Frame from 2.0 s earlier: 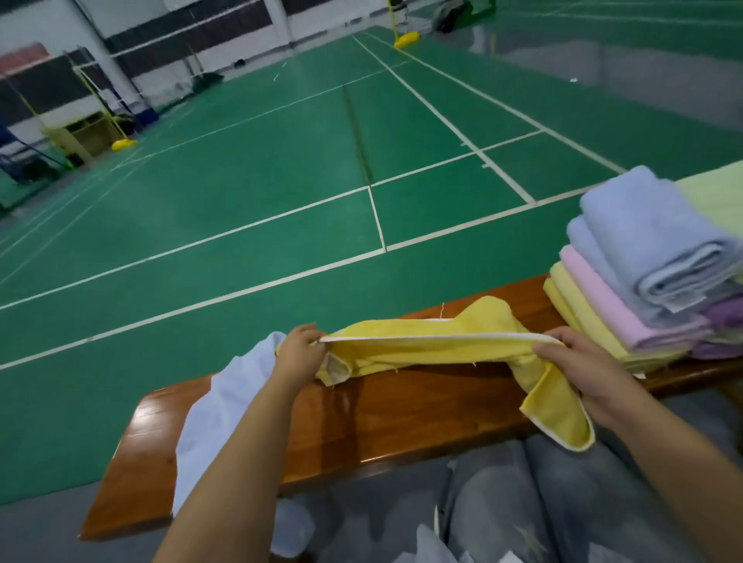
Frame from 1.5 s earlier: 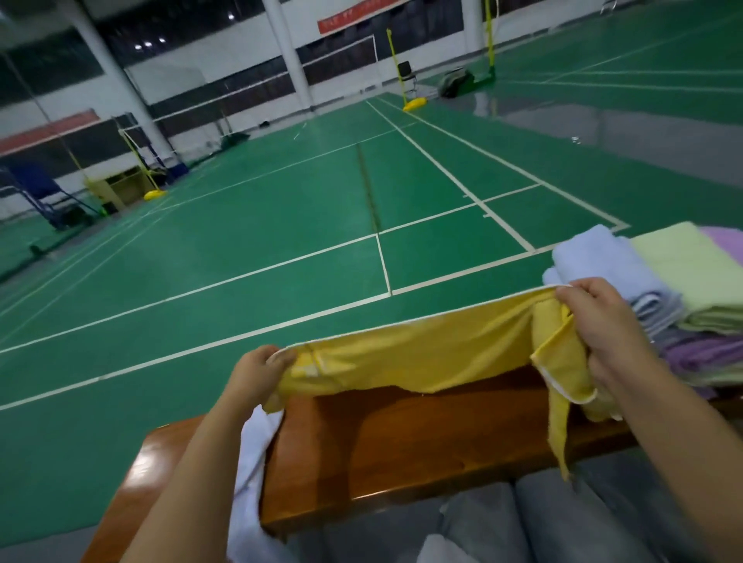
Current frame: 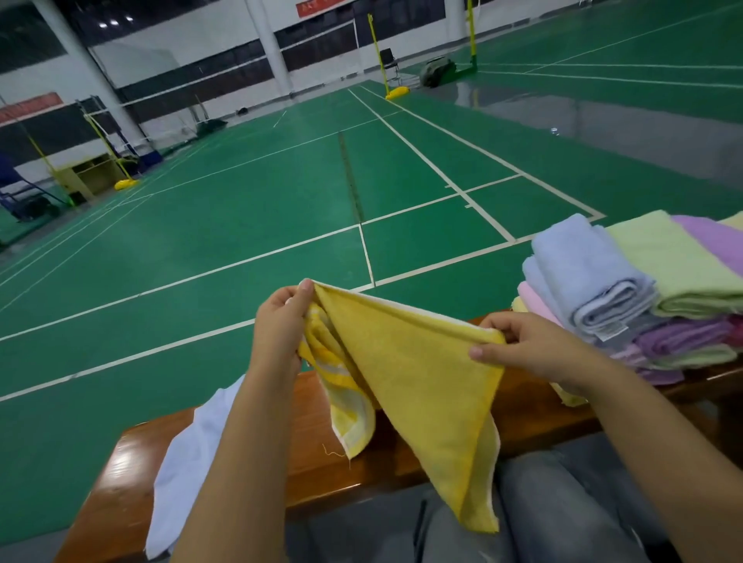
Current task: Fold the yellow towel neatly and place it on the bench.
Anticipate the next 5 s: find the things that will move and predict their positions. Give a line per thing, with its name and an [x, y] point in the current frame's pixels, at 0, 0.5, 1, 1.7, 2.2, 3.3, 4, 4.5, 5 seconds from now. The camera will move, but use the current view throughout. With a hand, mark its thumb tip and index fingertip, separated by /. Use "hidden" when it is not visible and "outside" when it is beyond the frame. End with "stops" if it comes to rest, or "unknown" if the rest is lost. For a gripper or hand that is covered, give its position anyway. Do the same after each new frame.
yellow towel with white trim: [412, 377] [443, 377] [413, 380] [435, 399] [442, 406] [375, 289] [374, 335] [407, 405] [406, 404]
left hand: [310, 282]/[315, 298] [402, 370]/[407, 361] [423, 407]/[426, 397] [399, 353]/[391, 357] [374, 359]/[378, 360] [203, 278]/[184, 275] [273, 298]/[268, 301] [397, 331]/[384, 315] [394, 332]/[376, 317]
right hand: [465, 352]/[474, 352] [452, 342]/[456, 340] [445, 418]/[422, 414] [451, 449]/[438, 436] [516, 424]/[508, 412] [497, 134]/[488, 132] [448, 223]/[449, 229] [393, 311]/[401, 308] [401, 320]/[407, 311]

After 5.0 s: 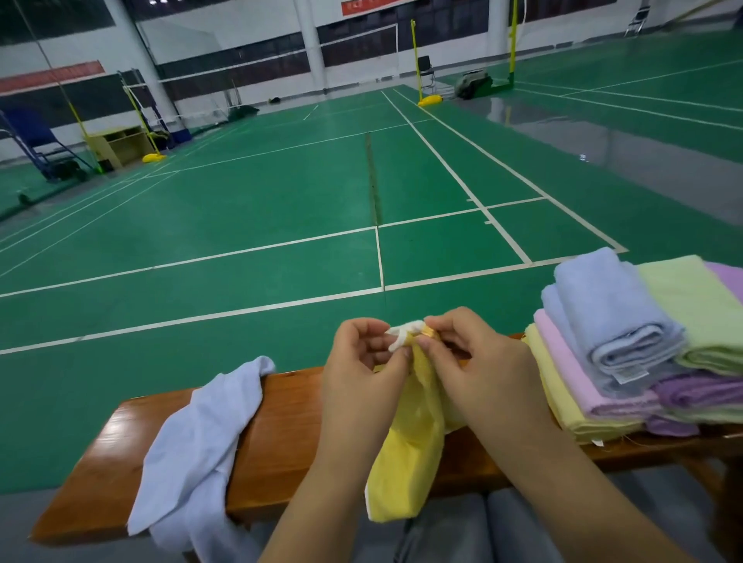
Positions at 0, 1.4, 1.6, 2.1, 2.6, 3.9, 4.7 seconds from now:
yellow towel with white trim: [412, 424] [407, 332] [401, 353] [419, 389] [428, 349] [429, 435] [435, 438]
left hand: [408, 347]/[391, 329] [347, 245]/[344, 239] [339, 265]/[340, 261] [332, 242]/[335, 239] [385, 396]/[397, 387] [415, 527]/[424, 449] [390, 427]/[392, 422]
right hand: [418, 336]/[425, 327] [487, 202]/[489, 186] [481, 234]/[481, 222] [463, 223]/[460, 212] [498, 351]/[492, 337] [460, 496]/[447, 445] [478, 418]/[482, 424]

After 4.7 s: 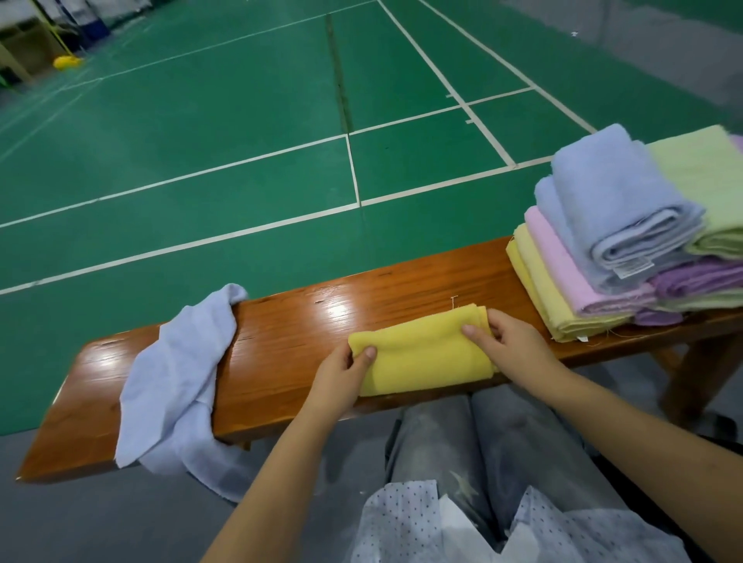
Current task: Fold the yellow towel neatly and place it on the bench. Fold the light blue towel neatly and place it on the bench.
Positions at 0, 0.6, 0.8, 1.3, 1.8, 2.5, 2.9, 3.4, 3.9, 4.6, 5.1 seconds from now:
yellow towel with white trim: [420, 352] [429, 346] [440, 334] [515, 289] [497, 303] stops
light blue towel: [178, 392] [178, 392] [178, 392] [178, 392] [178, 392] [181, 383] [220, 396] [315, 394] [364, 343] [401, 313] [339, 314]
left hand: [373, 345]/[375, 339] [361, 347]/[340, 352] [436, 346]/[404, 332] [493, 314]/[469, 279] [374, 323]/[363, 302] [184, 386]/[184, 386] [259, 312]/[263, 305] [305, 242]/[312, 248] [335, 247]/[314, 222] [357, 316]/[352, 322] [248, 130]/[250, 132]
right hand: [464, 327]/[467, 332] [481, 342]/[484, 353] [486, 349]/[487, 366] [528, 336]/[529, 354] [467, 345]/[462, 358] [364, 366]/[366, 377] [331, 306]/[316, 288] [300, 319]/[320, 255] [360, 193]/[346, 200] [414, 164]/[403, 168] [395, 189]/[393, 236]

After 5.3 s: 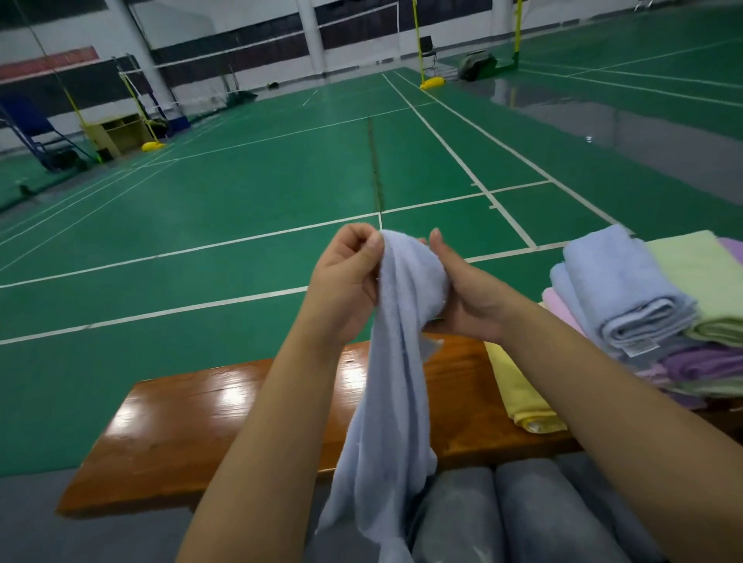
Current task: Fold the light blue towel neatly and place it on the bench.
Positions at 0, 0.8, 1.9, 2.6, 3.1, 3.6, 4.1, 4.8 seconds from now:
light blue towel: [392, 383] [403, 388] [331, 361] [355, 378] [328, 383] [343, 394] [342, 391] [350, 385]
left hand: [383, 238]/[380, 241] [357, 291]/[355, 292] [268, 262]/[266, 286] [268, 410]/[262, 404] [262, 384]/[265, 385] [362, 447]/[359, 429] [400, 392]/[402, 390] [411, 397]/[418, 397]
right hand: [421, 236]/[387, 274] [400, 283]/[401, 273] [438, 299]/[429, 293] [428, 334]/[423, 334] [389, 370]/[387, 365] [412, 381]/[408, 379] stops

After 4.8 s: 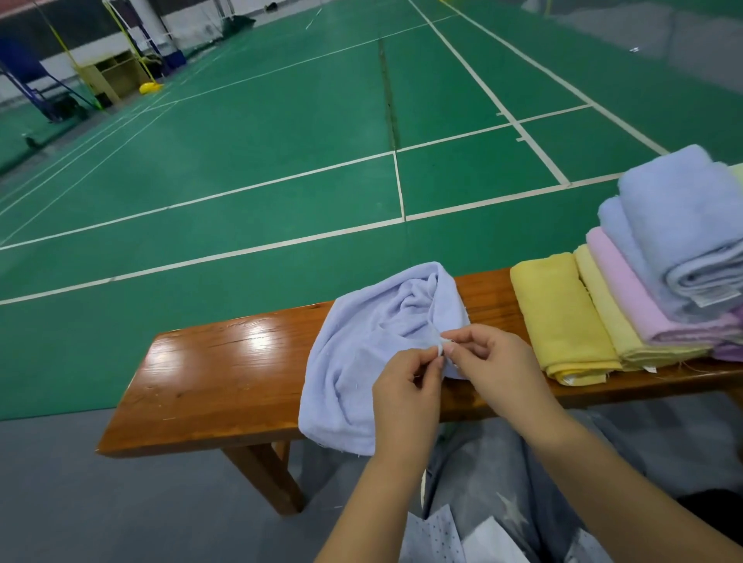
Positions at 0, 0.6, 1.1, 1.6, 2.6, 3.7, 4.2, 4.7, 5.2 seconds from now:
light blue towel: [371, 342] [414, 360] [424, 354] [414, 362] [381, 212] [433, 239] [474, 349] [464, 379] [464, 374]
left hand: [437, 353]/[446, 353] [418, 319]/[415, 306] [327, 282]/[316, 284] [346, 375]/[350, 353] [139, 165]/[138, 142] [213, 174]/[205, 183] [419, 275]/[417, 286] [447, 321]/[455, 325] [436, 336]/[459, 318]
right hand: [441, 341]/[441, 336] [506, 362]/[497, 350] [548, 317]/[537, 309] [516, 382]/[499, 388] outside [607, 25]/[607, 30] [463, 259]/[471, 255] [448, 321]/[450, 307] [447, 334]/[441, 297]

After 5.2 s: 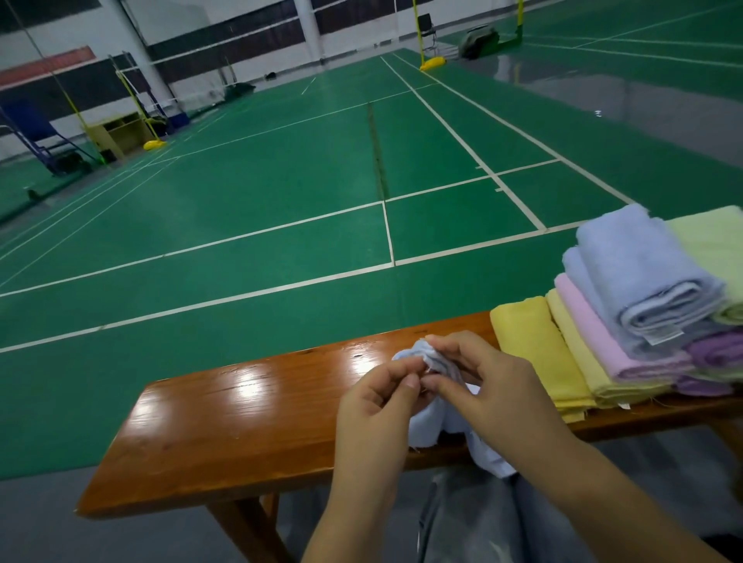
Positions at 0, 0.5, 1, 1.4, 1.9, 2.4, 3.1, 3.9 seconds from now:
light blue towel: [441, 412] [440, 379] [437, 369] [403, 363] [370, 272] [426, 429] [411, 380] [424, 422]
left hand: [416, 377]/[434, 360] [407, 385]/[367, 319] [332, 337]/[317, 322] [305, 318]/[314, 287] [299, 237]/[297, 223] [393, 480]/[400, 466] [419, 437]/[402, 375] [371, 428]/[366, 430]
right hand: [426, 375]/[418, 341] [444, 323]/[438, 297] [495, 259]/[482, 235] [482, 258]/[466, 235] [440, 201]/[434, 186] [503, 455]/[503, 454] [435, 418]/[426, 373] [474, 411]/[481, 417]

